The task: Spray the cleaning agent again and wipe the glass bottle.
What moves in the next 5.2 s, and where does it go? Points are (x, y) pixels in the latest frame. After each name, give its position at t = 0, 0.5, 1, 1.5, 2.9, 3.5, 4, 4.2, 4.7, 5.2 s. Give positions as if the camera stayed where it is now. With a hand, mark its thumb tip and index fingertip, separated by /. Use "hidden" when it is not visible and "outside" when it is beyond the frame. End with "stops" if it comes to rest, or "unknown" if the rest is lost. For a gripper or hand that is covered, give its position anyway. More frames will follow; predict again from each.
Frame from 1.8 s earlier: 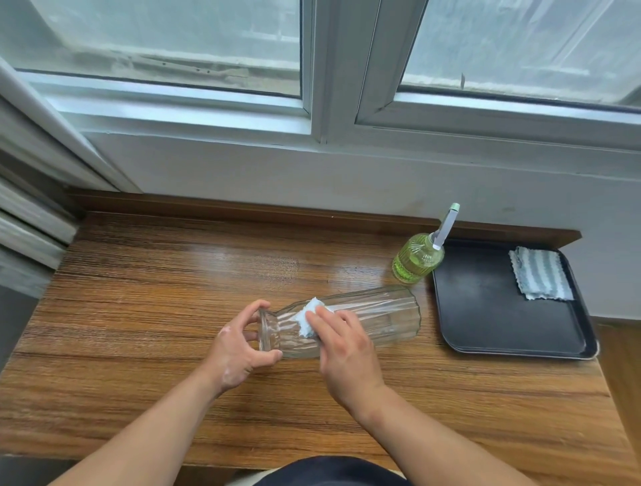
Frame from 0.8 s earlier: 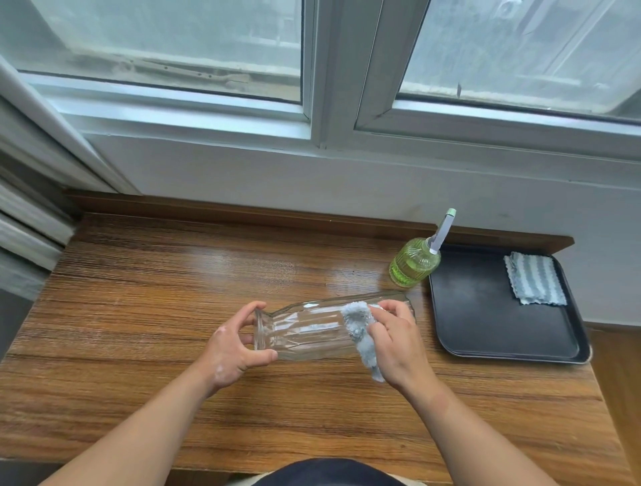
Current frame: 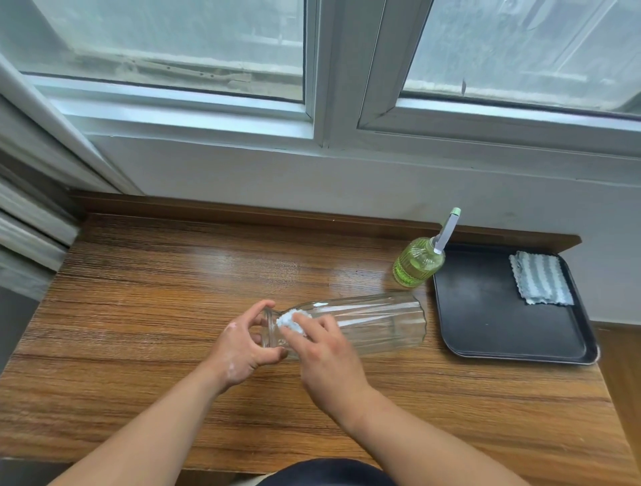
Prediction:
clear ribbed glass bottle: (348, 323) (350, 322) (341, 326) (334, 330) (337, 306) (336, 303) (341, 304) (340, 304) (340, 309) (338, 314)
grey and white striped cloth: (291, 321) (294, 326) (425, 327) (397, 327) (409, 396) (422, 382) stops
green spray bottle: (421, 260) (421, 260) (421, 260) (421, 260) (421, 260) (421, 260) (441, 280) (440, 331) (388, 418) (394, 414)
left hand: (289, 358)/(280, 304) (292, 358)/(285, 306) (282, 364)/(280, 306) (280, 371)/(277, 310) (285, 341)/(270, 305) (287, 341)/(274, 303) (289, 343)/(275, 294) (288, 342)/(272, 286) (285, 350)/(272, 291) (284, 355)/(268, 290)
right hand: (308, 347)/(285, 328) (308, 356)/(287, 335) (441, 320)/(430, 299) (403, 313)/(384, 303) (405, 380)/(417, 349) (422, 249)/(451, 227) (449, 257)/(452, 232) (431, 304)/(420, 280) (349, 371)/(347, 360) (355, 360)/(352, 349)

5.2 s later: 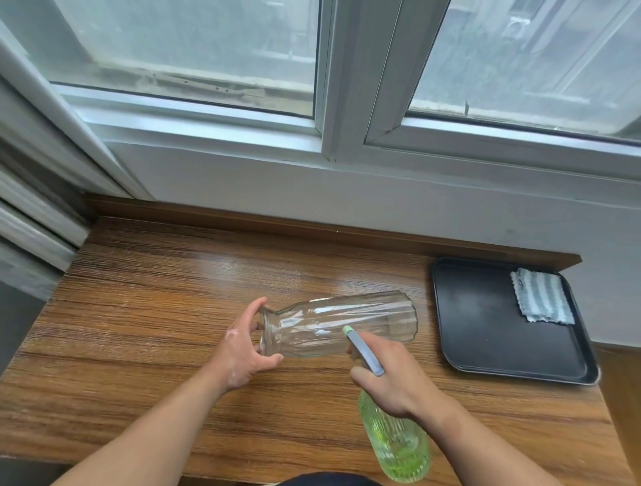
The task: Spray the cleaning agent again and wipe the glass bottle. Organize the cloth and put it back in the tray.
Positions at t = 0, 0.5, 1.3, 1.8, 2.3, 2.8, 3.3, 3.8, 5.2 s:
clear ribbed glass bottle: (340, 324) (342, 329) (347, 329) (346, 336) (354, 328) (350, 323) (335, 326) (344, 334) (344, 334)
grey and white striped cloth: (421, 393) (421, 393) (421, 393) (421, 393) (421, 393) (411, 392) (357, 408) (311, 337) (385, 319)
green spray bottle: (393, 426) (402, 428) (395, 428) (441, 275) (417, 270) stops
left hand: (285, 363)/(272, 297) (282, 365)/(276, 303) (285, 366)/(275, 305) (269, 372)/(264, 314) (273, 373)/(268, 314) (277, 362)/(278, 308) (274, 356)/(277, 305) (332, 351)/(322, 333) (294, 330)/(304, 322)
right hand: (355, 369)/(352, 359) (359, 365)/(361, 359) (355, 364)/(358, 357) (433, 239)/(439, 224) (408, 250)/(434, 230) (391, 407)/(414, 384) (358, 434)/(368, 397) (327, 360)/(342, 327) (425, 278)/(419, 288)

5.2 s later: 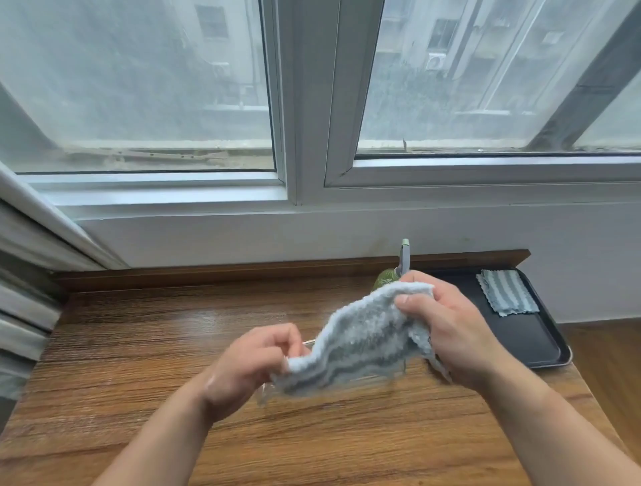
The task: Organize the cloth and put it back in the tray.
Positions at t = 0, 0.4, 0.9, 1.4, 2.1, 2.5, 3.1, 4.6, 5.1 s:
clear ribbed glass bottle: (335, 373) (335, 373) (335, 373) (335, 373) (335, 373) (335, 373) (324, 340) (352, 336) (352, 339)
grey and white striped cloth: (359, 341) (375, 328) (344, 346) (362, 366) (339, 399) (337, 388) (381, 347) (321, 371) (381, 347)
left hand: (292, 370)/(299, 360) (357, 342)/(366, 327) (331, 328)/(319, 308) (334, 349)/(330, 343) (328, 390)/(327, 381) (322, 389)/(335, 385) (276, 408)/(268, 348) (301, 396)/(286, 336) (305, 395)/(287, 333)
right hand: (397, 298)/(394, 307) (389, 246)/(360, 281) (365, 356)/(363, 308) (372, 347)/(381, 351) (342, 401)/(340, 362) (337, 391)/(333, 385) (384, 352)/(384, 340) (339, 380)/(317, 369) (393, 345)/(377, 322)

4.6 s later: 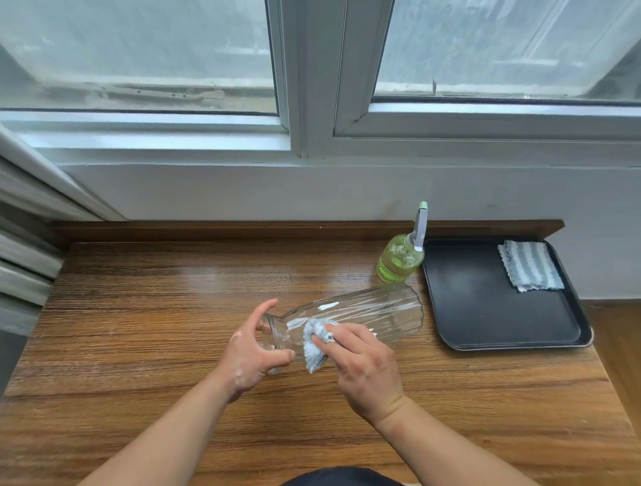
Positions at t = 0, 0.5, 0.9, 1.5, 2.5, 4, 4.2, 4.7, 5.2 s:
clear ribbed glass bottle: (346, 319) (339, 324) (350, 317) (342, 324) (343, 324) (345, 323) (337, 334) stops
grey and white striped cloth: (317, 341) (384, 319) (326, 331) (404, 321) (321, 333) (311, 331) (399, 326) (360, 326) (402, 328)
left hand: (297, 361)/(284, 301) (300, 363)/(285, 297) (301, 362)/(288, 296) (294, 374)/(281, 310) (291, 370)/(279, 309) (293, 371)/(282, 311) (293, 376)/(282, 316) (295, 375)/(274, 315) (288, 374)/(278, 323)
right hand: (338, 348)/(315, 337) (398, 317)/(383, 292) (331, 349)/(323, 315) (405, 329)/(405, 300) (334, 351)/(317, 317) (308, 347)/(296, 329) (411, 308)/(402, 298) (366, 320)/(359, 303) (407, 313)/(403, 292)

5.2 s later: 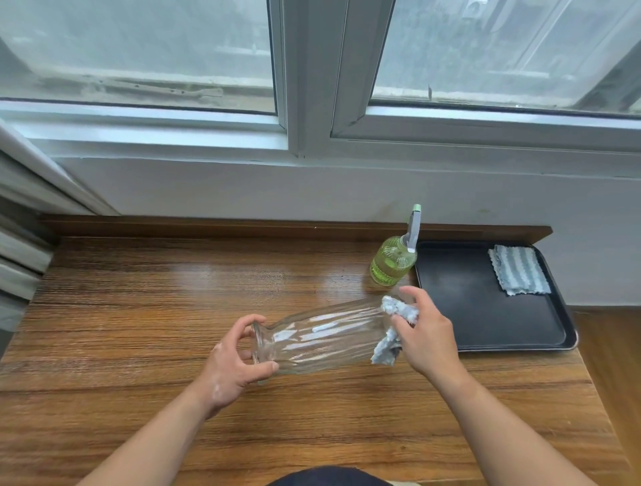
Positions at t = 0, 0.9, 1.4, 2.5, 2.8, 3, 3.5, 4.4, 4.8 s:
grey and white striped cloth: (394, 328) (313, 332) (344, 346) (387, 320) (339, 322) (285, 335) (328, 351) (313, 328) (424, 333)
left hand: (280, 372)/(271, 321) (286, 356)/(268, 304) (285, 367)/(273, 305) (282, 376)/(275, 310) (284, 389)/(273, 303) (285, 389)/(274, 303) (282, 381)/(275, 308) (279, 382)/(275, 316) (285, 361)/(271, 311)
right hand: (398, 314)/(395, 292) (329, 347)/(312, 319) (346, 331)/(338, 317) (400, 319)/(389, 302) (352, 323)/(337, 304) (298, 345)/(275, 333) (340, 349)/(325, 356) (318, 340)/(307, 312) (433, 339)/(419, 314)

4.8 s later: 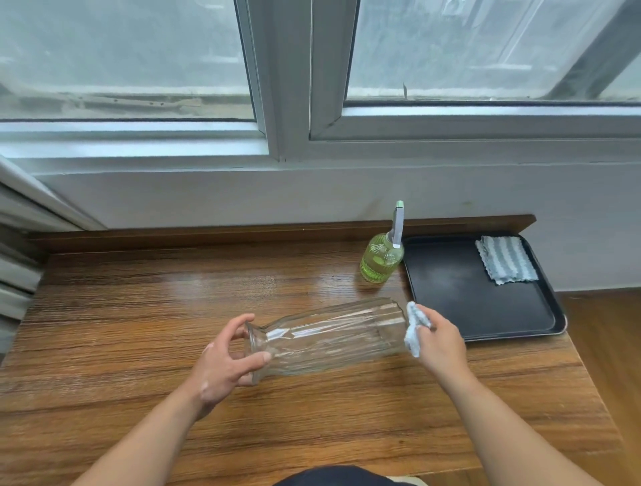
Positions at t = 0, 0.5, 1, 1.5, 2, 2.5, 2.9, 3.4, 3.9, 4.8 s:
clear ribbed glass bottle: (330, 337) (319, 313) (306, 254) (323, 232) (315, 227) (330, 223) stops
grey and white striped cloth: (415, 327) (400, 330) (360, 267) (374, 255) (365, 261) (377, 263) (399, 279) (427, 330) (538, 315) (483, 266)
left hand: (276, 362)/(261, 315) (278, 322)/(285, 264) (312, 248)/(336, 191) (341, 222)/(325, 159) (339, 248)/(290, 217) (350, 242)/(306, 212) (364, 282)/(347, 279) (404, 311)/(429, 317) (515, 310)/(528, 300) (474, 277)/(462, 243)
right hand: (424, 332)/(409, 309) (405, 332)/(395, 304) (368, 264)/(353, 236) (383, 252)/(368, 228) (372, 258)/(357, 232) (383, 259)/(373, 234) (398, 276)/(395, 244) (457, 322)/(463, 283) (565, 305)/(549, 299) (505, 275)/(493, 246)

